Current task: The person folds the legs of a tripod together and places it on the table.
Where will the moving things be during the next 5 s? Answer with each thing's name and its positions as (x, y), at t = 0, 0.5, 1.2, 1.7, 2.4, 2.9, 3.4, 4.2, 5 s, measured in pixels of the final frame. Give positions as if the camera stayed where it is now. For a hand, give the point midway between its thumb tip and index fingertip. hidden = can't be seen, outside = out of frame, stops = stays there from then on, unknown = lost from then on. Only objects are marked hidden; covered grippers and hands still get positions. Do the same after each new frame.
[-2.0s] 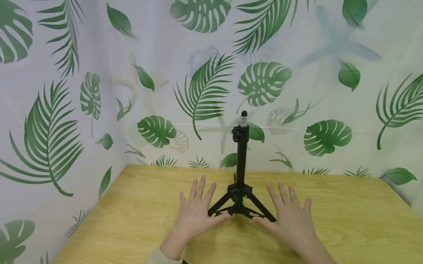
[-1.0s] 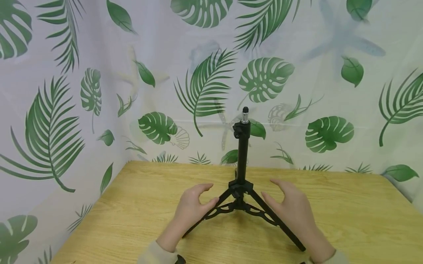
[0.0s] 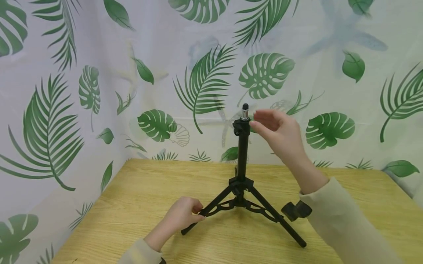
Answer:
left hand: (212, 207) (213, 208) (214, 208) (216, 208) (220, 206) (222, 204) (225, 200) (232, 195) (237, 192)
right hand: (255, 120) (246, 116) (245, 124) (245, 129) (246, 134) stops

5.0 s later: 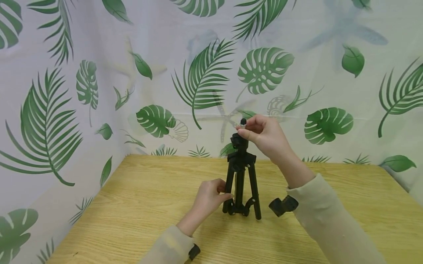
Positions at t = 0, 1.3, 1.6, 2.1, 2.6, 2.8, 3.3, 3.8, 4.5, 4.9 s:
right hand: (244, 131) (254, 147) (257, 169) (256, 190) (255, 191) (254, 190) (250, 188) (250, 188) (258, 177) (256, 177)

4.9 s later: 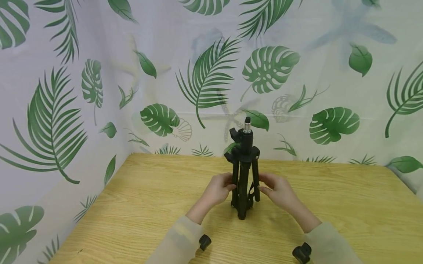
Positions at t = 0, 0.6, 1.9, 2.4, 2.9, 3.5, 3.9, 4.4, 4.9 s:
left hand: (242, 179) (242, 178) (242, 183) (241, 183) (242, 183) (242, 183) (242, 181) (238, 144) (252, 121)
right hand: (260, 177) (259, 180) (257, 186) (253, 184) (251, 189) (250, 199) stops

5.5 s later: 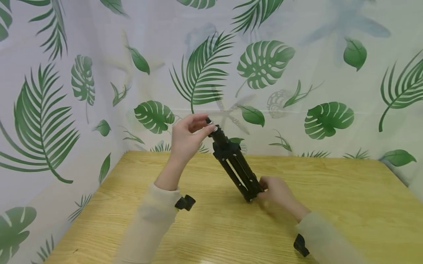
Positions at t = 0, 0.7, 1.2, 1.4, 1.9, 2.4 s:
black tripod: (233, 163) (236, 188) (236, 194) stops
left hand: (218, 123) (198, 182) (197, 190) (197, 190) (198, 186) (198, 184)
right hand: (261, 187) (284, 184) (282, 190) stops

